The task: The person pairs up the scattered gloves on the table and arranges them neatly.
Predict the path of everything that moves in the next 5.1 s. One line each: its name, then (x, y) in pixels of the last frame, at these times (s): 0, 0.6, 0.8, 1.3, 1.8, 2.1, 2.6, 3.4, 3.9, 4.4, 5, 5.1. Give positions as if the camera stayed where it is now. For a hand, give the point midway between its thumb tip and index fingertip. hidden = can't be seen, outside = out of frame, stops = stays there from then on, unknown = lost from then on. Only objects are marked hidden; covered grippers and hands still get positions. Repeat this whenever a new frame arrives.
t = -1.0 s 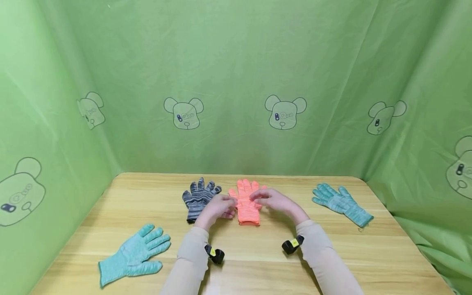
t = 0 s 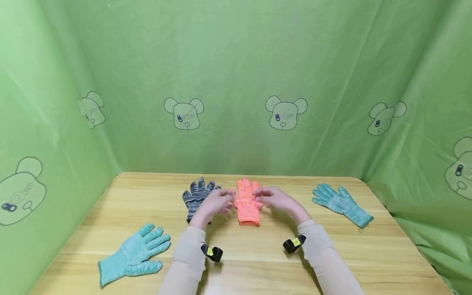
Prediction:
left hand: (247, 194) (243, 191) (239, 190) (231, 194) (215, 198) (201, 200) (185, 203) (161, 222) (155, 225) (145, 235) (141, 245) (141, 246)
right hand: (266, 196) (269, 193) (271, 192) (280, 191) (290, 194) (296, 195) (300, 197) (316, 195) (326, 192) (334, 189) (343, 191) (344, 191)

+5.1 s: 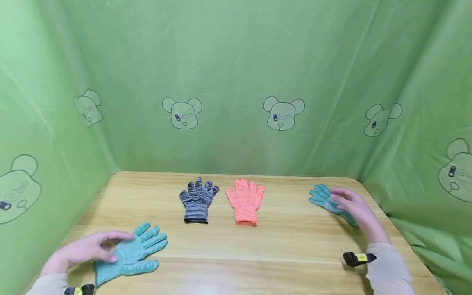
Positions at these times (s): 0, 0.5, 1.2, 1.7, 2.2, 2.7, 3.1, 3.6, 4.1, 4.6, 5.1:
teal knit glove: (131, 253) (130, 255) (132, 254) (135, 253) (136, 251) (136, 247) (137, 245) (139, 243) (139, 240) (142, 239) (144, 235)
teal knit glove: (332, 203) (332, 203) (335, 204) (330, 206) (326, 206) (325, 206) (325, 206) (320, 206) (315, 206) (310, 206) (304, 206)
left hand: (137, 245) (141, 248) (143, 247) (145, 246) (147, 244) (146, 241) (147, 239) (148, 235) (148, 231) (151, 228) (153, 225)
right hand: (341, 191) (347, 194) (347, 201) (340, 202) (339, 201) (341, 209) (339, 210) (334, 210) (328, 211) (322, 211) (317, 211)

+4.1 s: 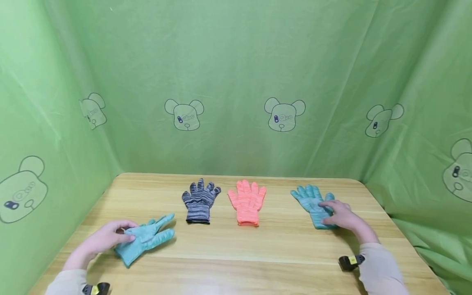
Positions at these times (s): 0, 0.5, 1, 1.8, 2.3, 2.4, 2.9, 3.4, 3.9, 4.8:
teal knit glove: (144, 237) (147, 234) (149, 230) (155, 225) (158, 223) (158, 223) (160, 220) (168, 211) (177, 203) (197, 188)
teal knit glove: (316, 206) (311, 206) (305, 206) (301, 206) (298, 205) stops
left hand: (151, 232) (154, 228) (156, 225) (161, 220) (165, 219) (166, 219) (167, 215) (174, 208) (183, 199) (203, 186)
right hand: (330, 212) (324, 212) (319, 212) (315, 212) (312, 211) (311, 211) (310, 210) (316, 206) (319, 209) (317, 210)

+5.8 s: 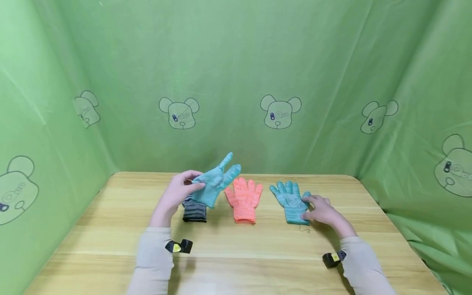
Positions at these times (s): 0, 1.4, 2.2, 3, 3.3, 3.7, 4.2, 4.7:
teal knit glove: (212, 182) (237, 181) (249, 182) (260, 183) (262, 184) (267, 184) (271, 185) (279, 188)
left hand: (216, 180) (240, 181) (252, 181) (262, 181) (265, 182) (269, 182) (274, 183) (281, 185)

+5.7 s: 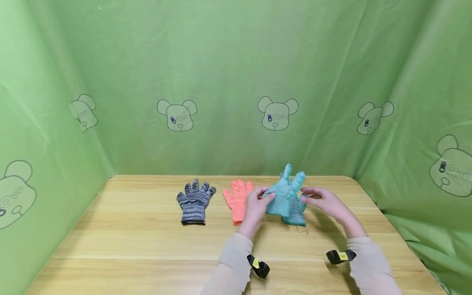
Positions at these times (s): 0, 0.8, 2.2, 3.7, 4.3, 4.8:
teal knit glove: (284, 193) (287, 195) (293, 197) stops
left hand: (285, 190) (288, 191) (295, 194) stops

